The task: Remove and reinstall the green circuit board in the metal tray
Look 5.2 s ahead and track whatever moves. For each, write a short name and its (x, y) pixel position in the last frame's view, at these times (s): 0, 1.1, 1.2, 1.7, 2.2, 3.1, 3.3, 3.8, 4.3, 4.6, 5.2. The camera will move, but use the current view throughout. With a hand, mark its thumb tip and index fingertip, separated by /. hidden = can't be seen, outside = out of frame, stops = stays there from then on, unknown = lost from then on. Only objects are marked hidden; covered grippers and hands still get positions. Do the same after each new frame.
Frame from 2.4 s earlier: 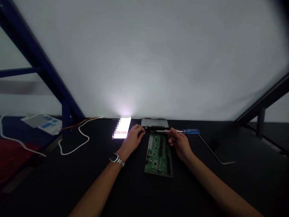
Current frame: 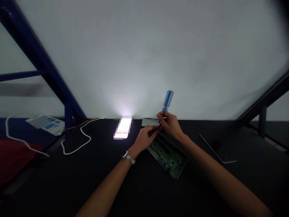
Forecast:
blue-handled screwdriver: (165, 108) (162, 111) (162, 111) (161, 111) (160, 110) (161, 110) (159, 110) (162, 109) (159, 108) stops
green circuit board: (166, 156) (166, 155) (167, 156) (165, 152) (165, 152) (165, 149) stops
metal tray: (167, 157) (166, 156) (167, 157) (165, 153) (166, 153) (166, 150) stops
left hand: (158, 131)/(161, 128) (159, 131)/(159, 130) (158, 132)/(158, 130) (153, 132)/(155, 133) (153, 132)/(156, 133) (153, 131)/(155, 130) (156, 129)/(159, 127) (157, 127)/(158, 126) (158, 127)/(159, 127) (157, 127)/(156, 127) (157, 127)/(157, 127)
right hand: (158, 115)/(157, 118) (158, 115)/(161, 117) (159, 115)/(162, 118) (158, 113)/(163, 116) (158, 113)/(161, 116) (160, 114)/(159, 116) (159, 113)/(157, 114) (156, 116)/(160, 118) (156, 117)/(153, 118) (156, 118)/(155, 117) (156, 118)/(155, 121)

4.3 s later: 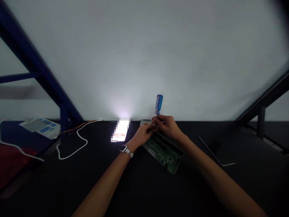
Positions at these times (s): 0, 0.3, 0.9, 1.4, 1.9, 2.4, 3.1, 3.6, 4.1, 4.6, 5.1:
blue-handled screwdriver: (158, 111) (156, 111) (156, 111) (160, 111) (157, 110) (158, 111) (157, 111) (159, 112) (158, 111) (161, 110) (178, 122)
left hand: (157, 130)/(158, 129) (155, 130)/(155, 130) (156, 130)/(156, 129) (156, 129)/(156, 130) (156, 130)/(156, 130) (155, 130)/(157, 129) (155, 130)/(156, 130) (155, 130)/(156, 129) (155, 130)/(157, 129) (150, 135)/(151, 132) (148, 137)/(151, 135)
right hand: (155, 120)/(151, 121) (154, 121)/(153, 120) (154, 121)/(154, 123) (154, 120)/(157, 122) (154, 122)/(153, 121) (155, 123)/(152, 121) (154, 123)/(151, 118) (155, 124)/(152, 122) (155, 123)/(152, 123) (156, 123)/(155, 125) (167, 128)/(167, 128)

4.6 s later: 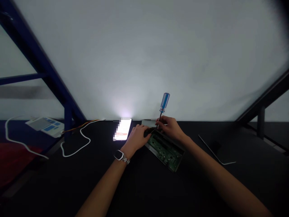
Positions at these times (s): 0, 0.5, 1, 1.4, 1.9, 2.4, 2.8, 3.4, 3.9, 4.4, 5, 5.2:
blue-handled screwdriver: (162, 110) (179, 121) (178, 127) (178, 129) (180, 130) (179, 133) (176, 134) (176, 134) (176, 134) (175, 133) (170, 134) (167, 132)
green circuit board: (166, 151) (165, 154) (158, 159) (158, 159) (159, 159) (159, 159) (159, 159) (159, 159) (159, 159) (159, 159) (159, 159) (160, 156)
metal tray: (166, 152) (165, 154) (160, 160) (160, 160) (160, 159) (160, 159) (160, 159) (160, 159) (160, 159) (160, 159) (160, 158) (162, 156)
left hand: (151, 135)/(153, 132) (149, 136)/(153, 135) (149, 134)/(152, 133) (151, 142)/(152, 139) (152, 138)/(152, 138) (150, 137)/(151, 137) (151, 134)/(152, 135) (143, 134)/(145, 134) (144, 136)/(147, 133) (144, 133)/(147, 132) (153, 135)/(156, 135) (153, 134)/(157, 134)
right hand: (157, 122)/(157, 124) (169, 127)/(169, 127) (169, 131)/(170, 131) (170, 132)/(170, 132) (169, 132)/(170, 132) (170, 132)/(171, 133) (169, 131)/(168, 134) (168, 132)/(168, 135) (168, 132)/(168, 135) (167, 133)/(169, 136) (169, 139)/(173, 145) (170, 139)/(172, 143)

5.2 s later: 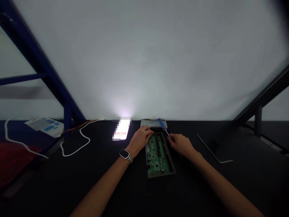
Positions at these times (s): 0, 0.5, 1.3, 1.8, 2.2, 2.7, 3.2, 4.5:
green circuit board: (158, 155) (159, 156) (158, 155) (156, 153) (156, 154) (153, 153) (158, 133) (154, 141)
metal tray: (160, 156) (160, 157) (159, 156) (159, 155) (159, 156) (161, 160) (159, 162) (159, 162)
left hand: (152, 134)/(155, 134) (151, 134)/(155, 134) (151, 134)/(155, 134) (151, 133)/(154, 130) (149, 130)/(150, 135) (146, 128)/(149, 127) (157, 140)/(160, 126) (147, 135)/(146, 116)
right hand: (168, 138)/(171, 143) (166, 135)/(170, 140) (165, 135)/(170, 142) (157, 148)/(161, 149) (157, 147)/(160, 150) (152, 145)/(157, 150) (159, 137)/(160, 140) (162, 140)/(162, 143)

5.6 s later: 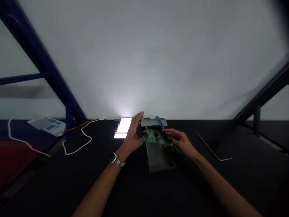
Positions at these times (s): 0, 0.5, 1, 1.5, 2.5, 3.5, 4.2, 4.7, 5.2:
green circuit board: (157, 137) (161, 139) (166, 140) (159, 140) (152, 136) (149, 142) (148, 142) (151, 141) (160, 128)
metal tray: (160, 156) (160, 156) (160, 156) (160, 156) (160, 156) (160, 156) (161, 149) stops
left hand: (149, 132)/(144, 113) (158, 134)/(153, 120) (151, 128)/(154, 125) (147, 124)/(151, 130) (144, 123)/(157, 126) (144, 123)/(155, 126) (144, 122)/(155, 126) (146, 124)/(154, 124) (152, 134)/(155, 123)
right hand: (166, 138)/(163, 132) (162, 140)/(162, 135) (164, 140)/(165, 134) (167, 135)/(171, 131) (161, 137)/(160, 137) (160, 140)/(162, 139) (165, 140)/(167, 136) (157, 138)/(156, 138) (163, 128)/(161, 125)

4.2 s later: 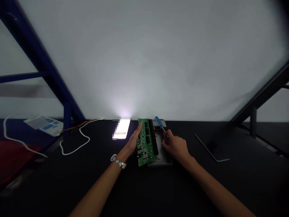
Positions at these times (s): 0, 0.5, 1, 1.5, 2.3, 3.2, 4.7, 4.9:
green circuit board: (147, 142) (150, 142) (159, 129) (157, 141) (153, 135) (162, 141) (152, 137) (156, 136)
left hand: (143, 123)/(153, 127) (144, 125)/(153, 125) (151, 135)/(154, 123) (154, 146)/(152, 122) (146, 134)/(143, 114) (158, 135)/(153, 122) (141, 123)/(151, 128) (146, 124)/(151, 128)
right hand: (164, 141)/(166, 137) (156, 139)/(155, 138) (162, 128)/(160, 125) (158, 134)/(154, 126) (161, 135)/(162, 136) (158, 143)/(158, 136) (159, 133)/(156, 135) (161, 132)/(158, 133)

